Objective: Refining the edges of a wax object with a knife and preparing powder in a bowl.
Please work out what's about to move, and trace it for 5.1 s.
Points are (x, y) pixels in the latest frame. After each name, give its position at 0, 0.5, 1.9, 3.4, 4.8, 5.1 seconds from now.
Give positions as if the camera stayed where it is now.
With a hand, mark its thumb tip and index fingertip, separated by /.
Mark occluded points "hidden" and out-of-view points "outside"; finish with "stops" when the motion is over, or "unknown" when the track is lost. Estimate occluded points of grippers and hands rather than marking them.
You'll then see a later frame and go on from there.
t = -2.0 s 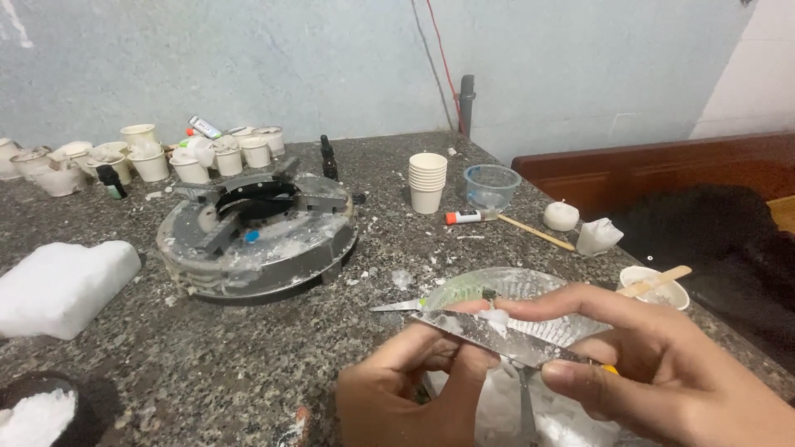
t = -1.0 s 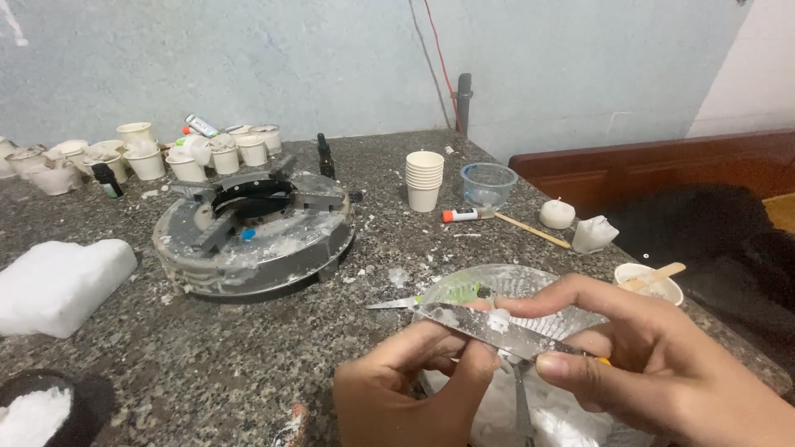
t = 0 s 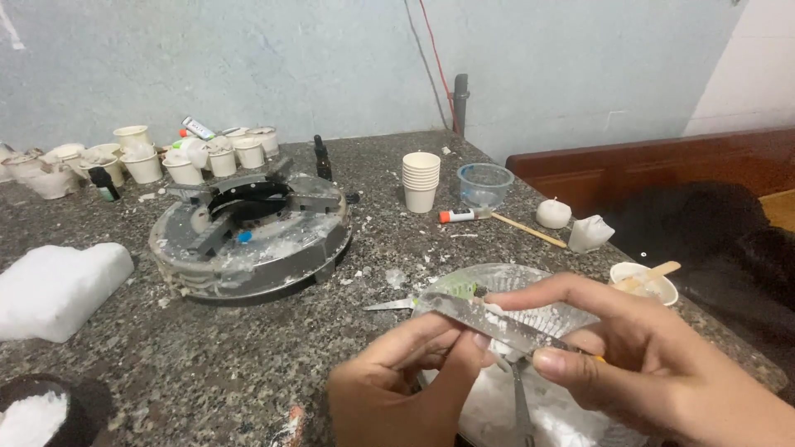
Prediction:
knife with yellow handle: (542, 343) (538, 350) (543, 346) (537, 348) (540, 333) (559, 292)
small wax piece: (491, 313) (486, 316) (500, 325) (487, 310) (489, 338) (470, 298)
left hand: (477, 339)/(485, 314) (472, 349)/(483, 321) (479, 353)/(493, 334) (473, 345)/(475, 301) (464, 333)/(460, 315) (467, 320)/(467, 320)
right hand: (538, 358)/(491, 312) (526, 360)/(478, 306) (533, 361)/(491, 324) (524, 355)/(471, 306) (525, 346)/(486, 277) (549, 325)/(523, 243)

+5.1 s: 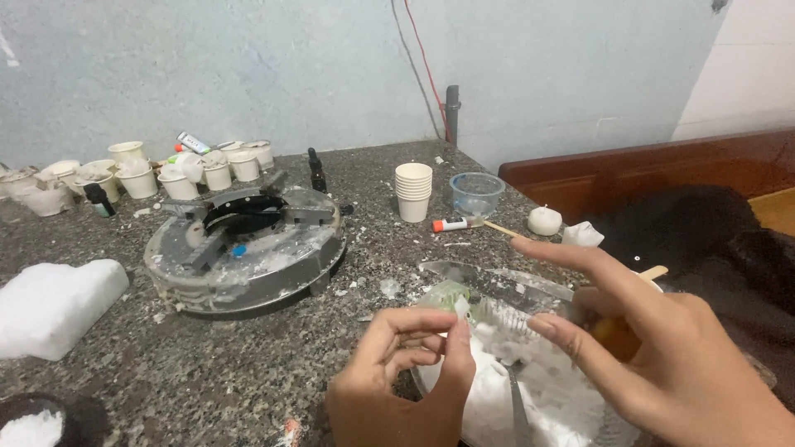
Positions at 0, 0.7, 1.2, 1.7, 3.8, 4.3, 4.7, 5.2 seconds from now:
knife with yellow handle: (547, 299) (531, 343) (542, 311) (568, 314) (570, 252) (532, 288) (504, 290) (521, 303)
small black pan of wax shavings: (27, 426) (27, 426) (27, 426) (27, 426) (481, 302) (475, 342) stops
left hand: (458, 328)/(458, 329) (465, 337)/(441, 287) (441, 321)/(433, 287) (430, 322)/(418, 292) (413, 406)/(409, 333) (393, 408)/(362, 355) unknown
right hand: (538, 332)/(510, 252) (517, 352)/(471, 317) (529, 325)/(492, 284) (581, 323)/(544, 256) (612, 273)/(617, 272) (561, 293)/(562, 300) (531, 306)/(528, 308) (550, 318)/(504, 283)

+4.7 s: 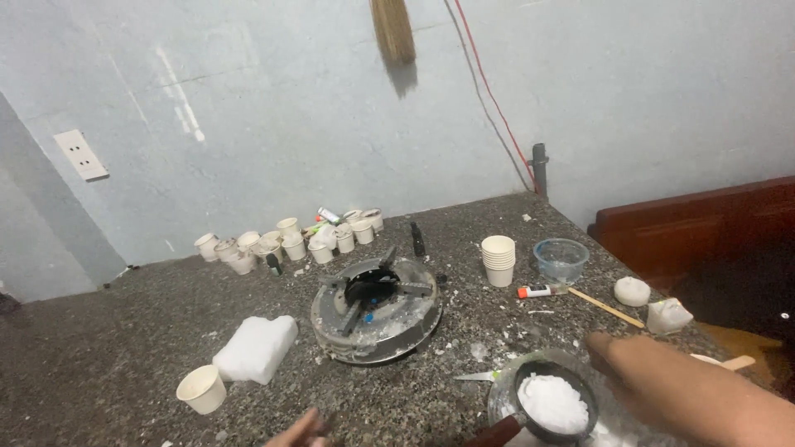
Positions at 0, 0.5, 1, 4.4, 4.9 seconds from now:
knife with yellow handle: (581, 358) (598, 371) (616, 398) (677, 432) (677, 432)
large white wax block: (256, 348) (256, 348) (267, 336) (354, 383) (354, 383)
paper cup with glitter candle: (706, 361) hidden hidden (572, 312) (536, 351)
wooden wick-holder stick: (735, 364) (735, 364) hidden (554, 329) (521, 372)
right hand: (605, 376)/(603, 377) (624, 388)/(581, 351) (614, 382)/(598, 337) (590, 355)/(558, 287) (556, 374)/(528, 321)

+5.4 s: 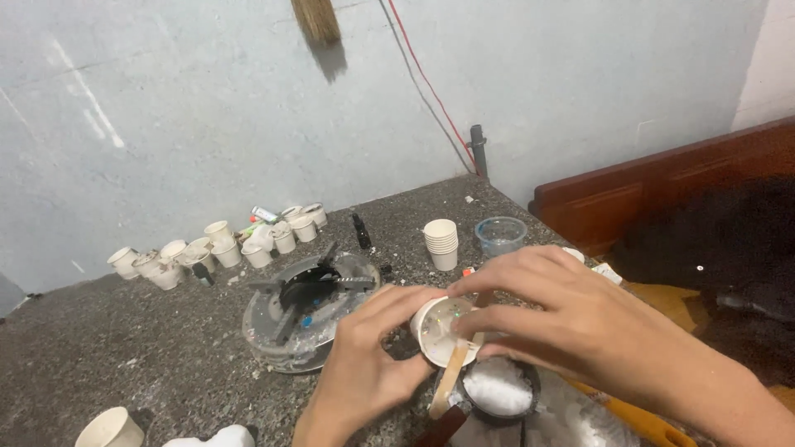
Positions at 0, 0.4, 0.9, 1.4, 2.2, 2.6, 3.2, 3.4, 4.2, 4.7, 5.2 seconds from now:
paper cup with glitter candle: (447, 330) (447, 336) (440, 329) (426, 308) (452, 321) (457, 334) (473, 358) (477, 352) (487, 358) (501, 364) (492, 346)
wooden wick-holder stick: (456, 360) (462, 368) (445, 367) (509, 229) hidden hidden hidden hidden hidden hidden hidden
left hand: (452, 344)/(451, 298) (425, 351)/(447, 296) (434, 342)/(446, 296) (440, 345)/(423, 294) (445, 339)/(445, 292) (440, 340)/(450, 296) (460, 377)/(462, 321) (465, 377)/(468, 309) (470, 397)/(486, 327) (456, 372)/(479, 369) (455, 373)/(488, 329)
right hand: (485, 357)/(459, 329) (486, 345)/(469, 329) (479, 347)/(479, 340) (549, 246)/(546, 253) (471, 349)/(446, 281) (471, 345)/(443, 295) (471, 380)/(443, 322) (465, 370)/(453, 321) (464, 413)/(446, 355) (472, 435)/(440, 368) (465, 411)/(437, 344)

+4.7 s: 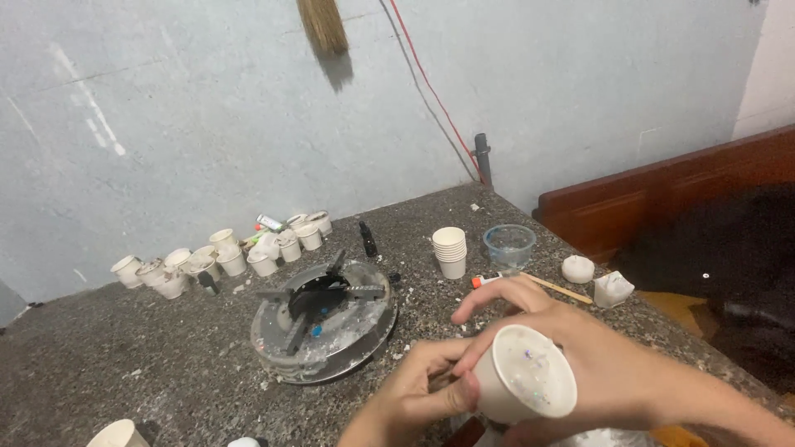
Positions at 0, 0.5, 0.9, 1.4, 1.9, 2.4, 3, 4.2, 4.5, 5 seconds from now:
paper cup with glitter candle: (525, 374) (515, 355) (514, 351) (515, 361) (512, 371) (508, 357) (504, 354) (507, 357) (500, 360) (506, 378)
left hand: (481, 382)/(500, 379) (480, 383)/(508, 338) (481, 382)/(503, 330) (473, 373)/(510, 340) (474, 383)/(502, 331) (482, 385)/(490, 323) (475, 384)/(493, 322) (466, 375)/(496, 330) (462, 382)/(494, 325) (464, 391)/(491, 320)
right hand: outside/(464, 378) (489, 422)/(458, 354) (483, 408)/(474, 357) (487, 435)/(472, 367) (486, 430)/(455, 354) (482, 410)/(461, 338) (479, 398)/(469, 342) (478, 404)/(490, 352) (483, 422)/(468, 337) (474, 396)/(482, 349)

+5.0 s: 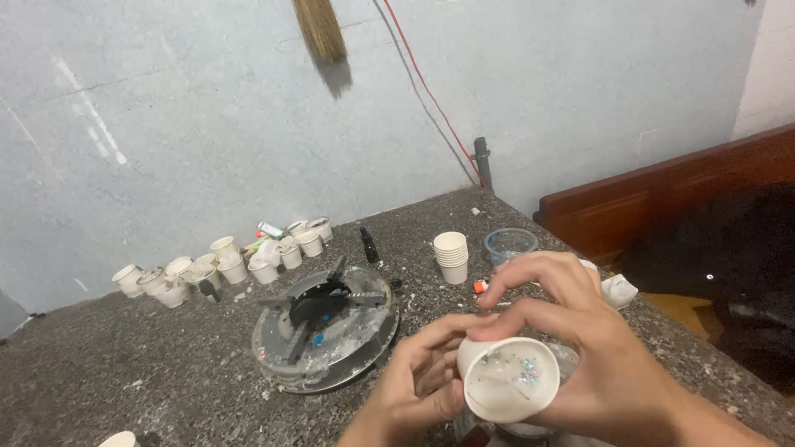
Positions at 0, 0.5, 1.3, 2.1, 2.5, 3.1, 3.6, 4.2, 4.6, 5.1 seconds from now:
paper cup with glitter candle: (508, 377) (495, 390) (495, 388) (487, 399) (485, 391) (603, 248) (619, 343) (626, 346) stops
round white candle: (589, 267) (589, 267) (589, 267) (589, 267) (589, 267) (589, 267) (589, 267) (585, 271) (594, 245) outside
metal plate of wax powder: (559, 438) (559, 438) (559, 438) (559, 438) (559, 438) (559, 438) (559, 438) (559, 438) (569, 420) (526, 411)
left hand: (466, 391)/(492, 321) (445, 374)/(482, 362) (460, 392)/(487, 322) (444, 392)/(497, 323) (438, 382)/(486, 347) (417, 296)/(426, 267) (411, 299)/(414, 279) (426, 306)/(419, 277) (546, 435)/(521, 411) outside/(564, 440)
right hand: (476, 396)/(484, 350) (472, 425)/(450, 360) (461, 401)/(459, 346) (458, 418)/(453, 352) (461, 405)/(458, 352) (584, 289)/(575, 244) (634, 379)/(621, 334) (572, 287)/(567, 264) (568, 262)/(560, 236) (619, 250)/(583, 220)

